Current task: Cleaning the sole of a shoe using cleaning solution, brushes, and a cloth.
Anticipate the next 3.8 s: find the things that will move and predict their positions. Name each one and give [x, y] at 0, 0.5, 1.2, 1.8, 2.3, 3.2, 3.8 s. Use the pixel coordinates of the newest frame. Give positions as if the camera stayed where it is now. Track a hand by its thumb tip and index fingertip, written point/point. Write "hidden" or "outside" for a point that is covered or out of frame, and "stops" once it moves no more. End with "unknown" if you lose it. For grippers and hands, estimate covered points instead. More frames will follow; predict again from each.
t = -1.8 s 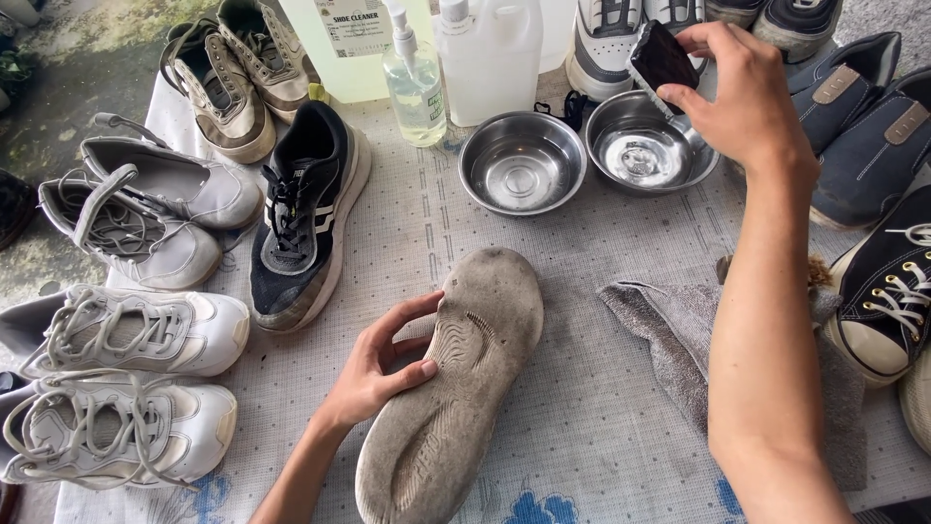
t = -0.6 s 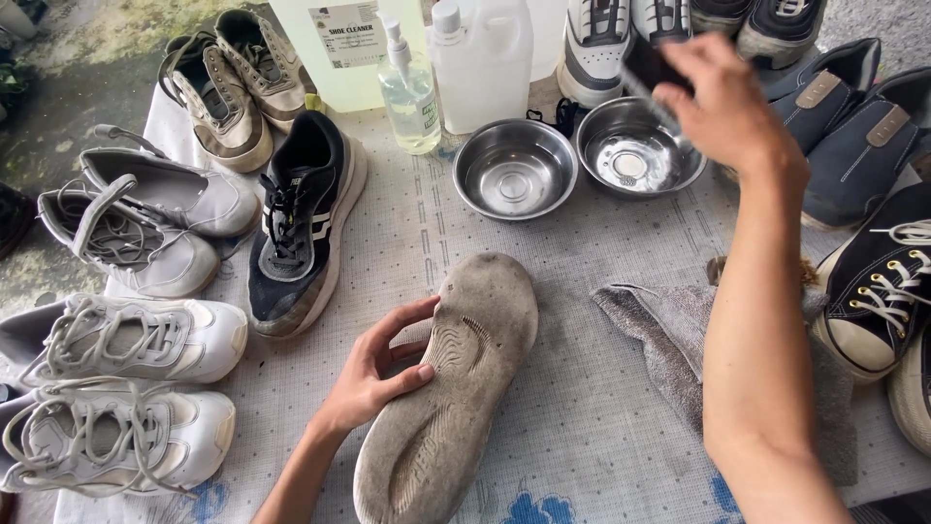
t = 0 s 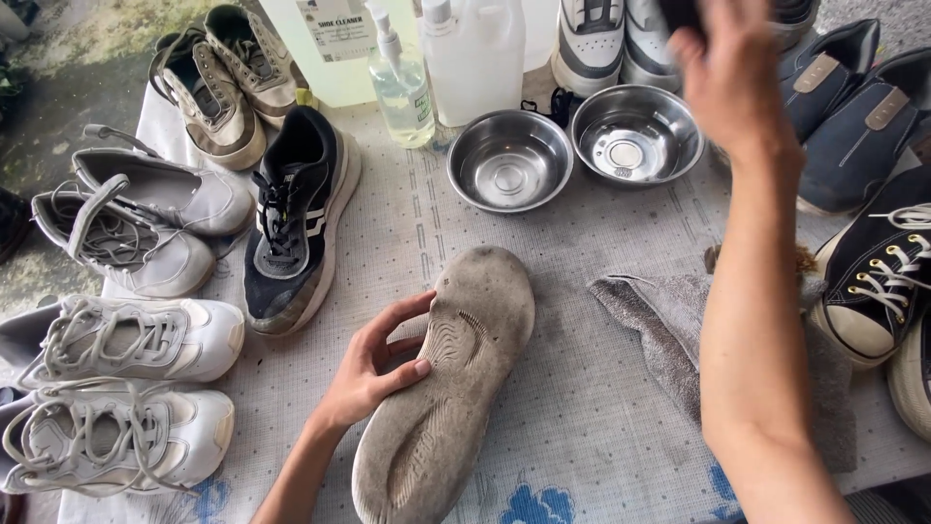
black scrubbing brush: [679, 15] [650, 91] [657, 60] [665, 26] outside [656, 22] [441, 295]
left hand: [428, 362]/[435, 297] [428, 364]/[436, 298] [427, 365]/[437, 299] [428, 368]/[437, 300] [427, 369]/[437, 301] [426, 371]/[433, 294] [437, 376]/[408, 279]
right hand: [672, 44]/[681, 12] [658, 108]/[654, 65] unknown

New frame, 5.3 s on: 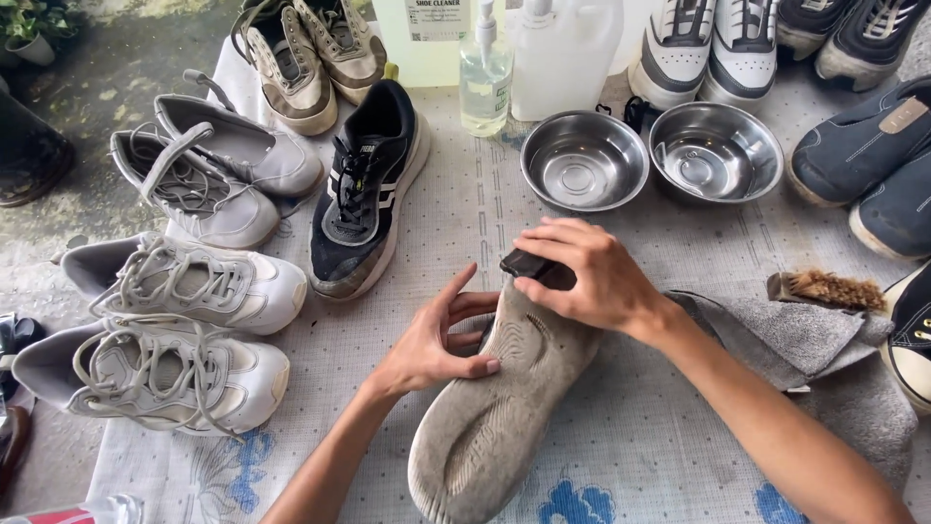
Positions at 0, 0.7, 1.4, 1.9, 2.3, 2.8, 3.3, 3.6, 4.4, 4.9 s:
sneaker with dirty gray sole: [503, 390] [519, 418] [520, 418] [517, 416] [516, 414] [522, 419] [520, 422] [522, 416] stops
black scrubbing brush: [535, 266] [565, 279] [568, 282] [567, 310] [551, 324] [559, 299] [555, 317] [573, 287] [564, 325] [593, 275]
left hand: [496, 376]/[474, 266] [514, 406]/[494, 283] [515, 407]/[497, 286] [515, 405]/[498, 286] [515, 404]/[501, 284] [521, 406]/[499, 277] [521, 405]/[499, 279] [519, 405]/[500, 280] [519, 404]/[513, 298] [519, 405]/[515, 302]
right hand: [516, 291]/[512, 252] [539, 313]/[537, 272] [540, 315]/[536, 273] [545, 328]/[537, 286] [527, 336]/[522, 293] [532, 324]/[530, 288] [530, 332]/[527, 295] [550, 306]/[547, 273] [546, 352]/[538, 303] [566, 312]/[570, 265]

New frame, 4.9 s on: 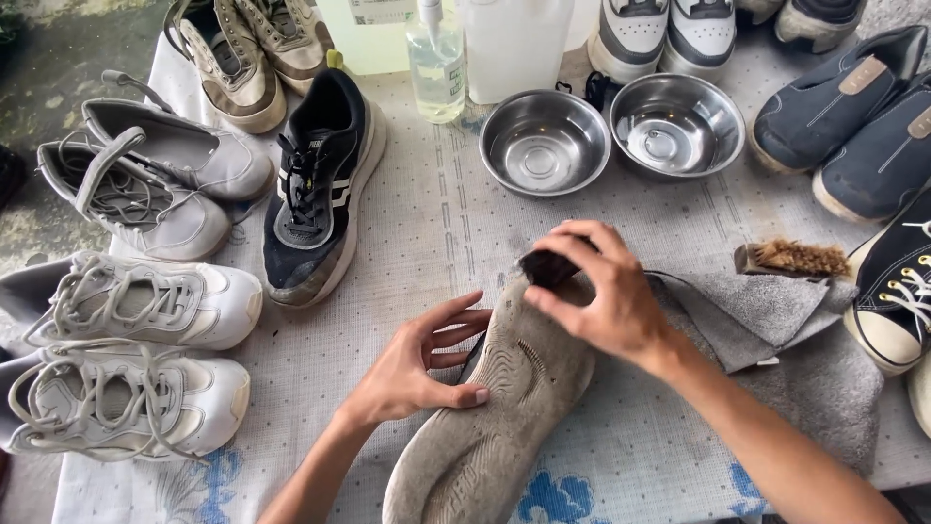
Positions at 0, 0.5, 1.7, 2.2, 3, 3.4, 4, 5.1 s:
black scrubbing brush: [554, 265] [532, 306] [542, 322] [530, 324] [560, 276] [542, 332] [551, 336] [581, 325]
left hand: [485, 406]/[479, 297] [484, 404]/[480, 299] [484, 401]/[489, 317] stops
right hand: [530, 306]/[531, 256] [512, 335]/[509, 287] [524, 326]/[518, 283] [509, 334]/[501, 288] [535, 315]/[530, 269] [531, 360]/[515, 309] [535, 358]/[527, 305] [560, 356]/[548, 306]

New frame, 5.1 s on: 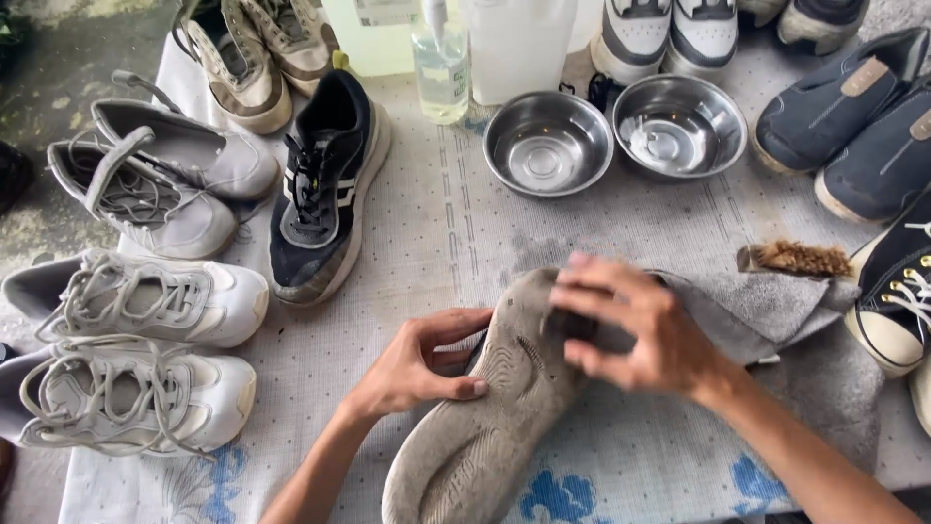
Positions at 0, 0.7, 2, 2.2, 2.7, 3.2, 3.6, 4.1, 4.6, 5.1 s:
sneaker with dirty gray sole: [489, 409] [488, 401] [508, 400] [504, 401] [492, 397] [482, 415] stops
black scrubbing brush: [585, 323] [580, 347] [602, 336] [602, 338] [569, 293] [531, 314] [532, 281] [513, 343] [538, 294] [518, 307]
left hand: [489, 392]/[498, 315] [487, 391]/[498, 315] [507, 429]/[475, 372] [564, 498]/[509, 392] [479, 476]/[479, 379] [486, 477]/[485, 397] [493, 481]/[490, 403] [493, 473]/[492, 409] stops
right hand: [563, 354]/[552, 304] [576, 384]/[552, 333] [603, 389]/[580, 334] [602, 391]/[581, 337] [549, 338]/[545, 279] [510, 336]/[508, 283] [503, 307]/[508, 268] [495, 355]/[492, 308] [513, 311]/[517, 266] [491, 341]/[488, 294]

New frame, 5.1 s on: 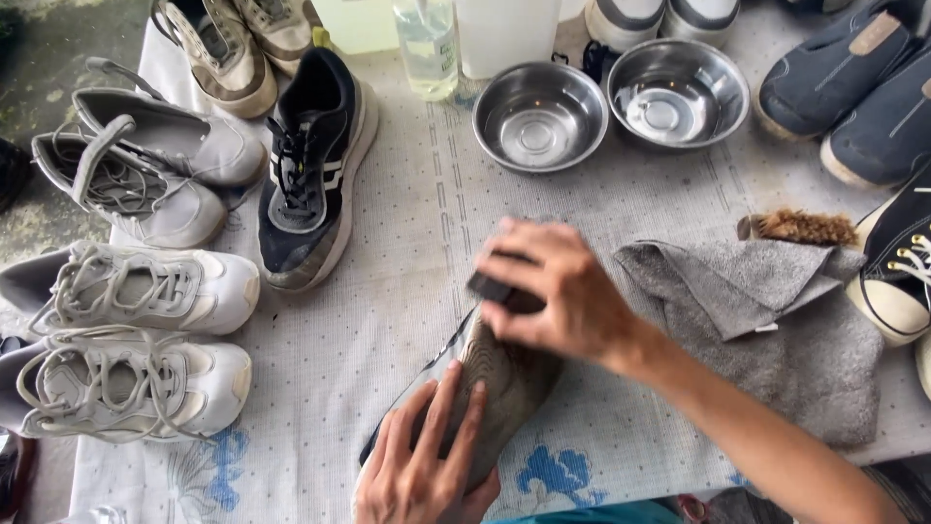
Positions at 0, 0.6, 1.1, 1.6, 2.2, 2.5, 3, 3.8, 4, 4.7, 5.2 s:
black scrubbing brush: [505, 288] [500, 274] [486, 307] [494, 314] [529, 280] [528, 277] [536, 303] [501, 314] [514, 264] [525, 279] [518, 277]
right hand: [478, 323]/[474, 276] [472, 318]/[468, 271] [462, 334]/[464, 278] [466, 332]/[471, 281] [503, 311]/[496, 264] [499, 312]/[495, 266] [512, 326]/[504, 274] [473, 323]/[476, 278] [482, 282]/[491, 250] [494, 302]/[503, 255] [487, 303]/[490, 250]

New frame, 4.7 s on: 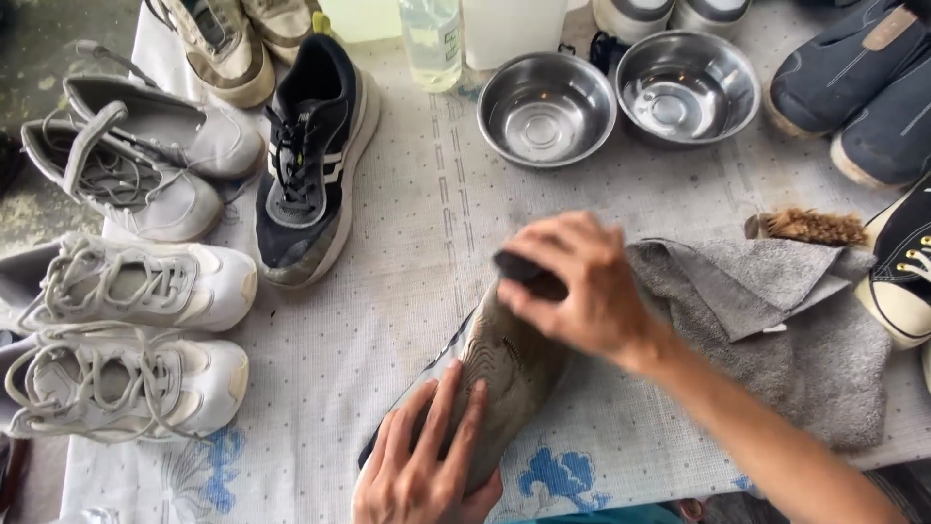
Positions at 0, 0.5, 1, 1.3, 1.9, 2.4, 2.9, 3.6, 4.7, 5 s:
sneaker with dirty gray sole: [470, 396] [476, 390] [472, 394] [474, 394] [467, 378] [458, 372] [454, 369] [449, 360] stops
black scrubbing brush: [531, 274] [524, 271] [517, 285] [538, 261] [547, 309] [542, 346] [565, 305] [548, 350] [553, 291] [551, 290]
left hand: [485, 451]/[480, 382] [484, 454]/[481, 379] [487, 452]/[481, 381] [484, 455]/[479, 387] [473, 444]/[457, 360] [463, 444]/[450, 354] [459, 438]/[447, 347] stops
right hand: [499, 297]/[509, 248] [492, 298]/[496, 244] [492, 313]/[491, 254] [522, 295]/[514, 244] [542, 356]/[518, 304] [537, 385]/[513, 335] [546, 353]/[535, 297] [537, 389]/[526, 334] [524, 334]/[510, 282] [525, 328]/[514, 277]

